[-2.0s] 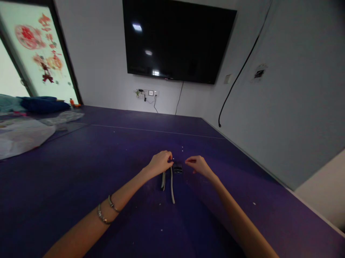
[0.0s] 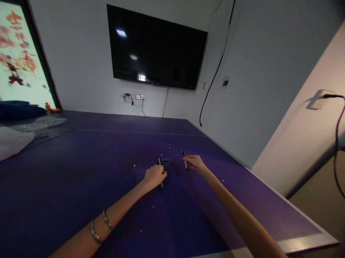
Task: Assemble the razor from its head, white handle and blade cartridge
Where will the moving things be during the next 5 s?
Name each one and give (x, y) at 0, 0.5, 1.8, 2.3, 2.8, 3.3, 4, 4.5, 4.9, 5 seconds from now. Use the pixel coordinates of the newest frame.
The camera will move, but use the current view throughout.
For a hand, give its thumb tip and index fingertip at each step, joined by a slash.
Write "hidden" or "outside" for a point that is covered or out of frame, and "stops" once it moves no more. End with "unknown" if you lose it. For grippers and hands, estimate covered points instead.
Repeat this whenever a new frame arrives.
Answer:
black and silver razor head piece: (185, 161) (201, 166) stops
long curved white handle: (161, 173) (161, 173) (171, 165) (197, 159) (210, 169) (209, 169) (206, 167) stops
blade cartridge in clear pack: (165, 162) (165, 162) (165, 162) (165, 162) (165, 162) (165, 162) (183, 166) (201, 161) (213, 166) (213, 166)
left hand: (166, 172)/(162, 175) (164, 174)/(160, 176) (171, 170)/(169, 170) (173, 163)/(169, 163) (162, 164)/(162, 156) (163, 165)/(165, 158) (181, 172)/(182, 162) (173, 167)/(172, 156) (168, 166)/(165, 160) (168, 166)/(165, 160)
right hand: (183, 159)/(183, 160) (200, 165)/(201, 167) (171, 162)/(171, 161) (195, 156)/(194, 156) (209, 166)/(208, 167) (208, 167)/(208, 168) (186, 176)/(181, 163) (202, 166)/(199, 158) (217, 171)/(211, 164) (217, 172)/(211, 165)

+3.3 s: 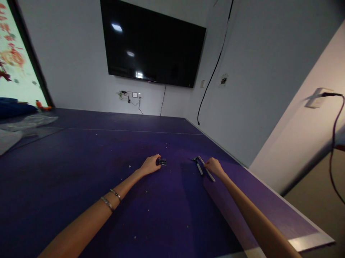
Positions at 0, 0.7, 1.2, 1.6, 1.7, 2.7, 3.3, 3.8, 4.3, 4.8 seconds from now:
blade cartridge in clear pack: (162, 162) (180, 166) (199, 161) (211, 165) stops
left hand: (160, 165)/(162, 158) (178, 172)/(179, 162) (171, 167)/(169, 156) (165, 166)/(162, 160) (166, 166)/(163, 160) (148, 159)/(147, 157) (138, 165)/(139, 160) (133, 165)/(134, 161) stops
right hand: (206, 166)/(205, 167) (183, 176)/(179, 163) (200, 166)/(196, 158) (215, 171)/(209, 164) (215, 171)/(209, 164) (193, 157)/(191, 151) (166, 167)/(166, 162) (167, 168)/(166, 163) (167, 168)/(166, 163) (181, 161)/(177, 158)

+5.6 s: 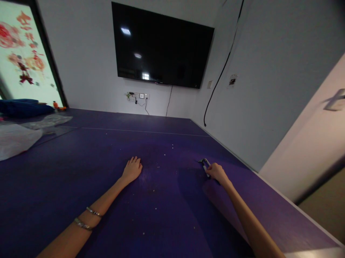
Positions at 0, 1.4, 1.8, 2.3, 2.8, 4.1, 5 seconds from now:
black and silver razor head piece: (205, 168) (169, 158) (166, 162) (154, 166) (154, 167) (155, 165) (154, 163)
long curved white handle: (212, 171) (212, 171) (212, 171) (212, 171) (212, 171) (182, 169) (161, 167)
left hand: (140, 164)/(140, 159) (175, 157)/(174, 165) (168, 160)/(166, 167) (156, 165)/(153, 168) stops
right hand: (207, 171)/(207, 172) (174, 163)/(173, 164) (175, 164)/(175, 164) (185, 168)/(183, 168) (194, 167)/(193, 170) (182, 168)/(184, 173) (160, 166)/(163, 167)

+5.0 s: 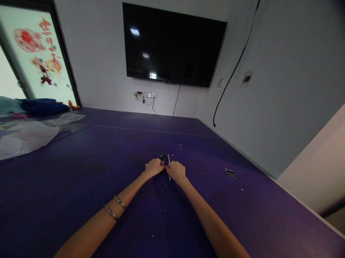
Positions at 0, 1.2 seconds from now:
left hand: (165, 167)/(162, 167) (156, 158)/(154, 162)
right hand: (168, 166)/(171, 167) (235, 177)/(225, 168)

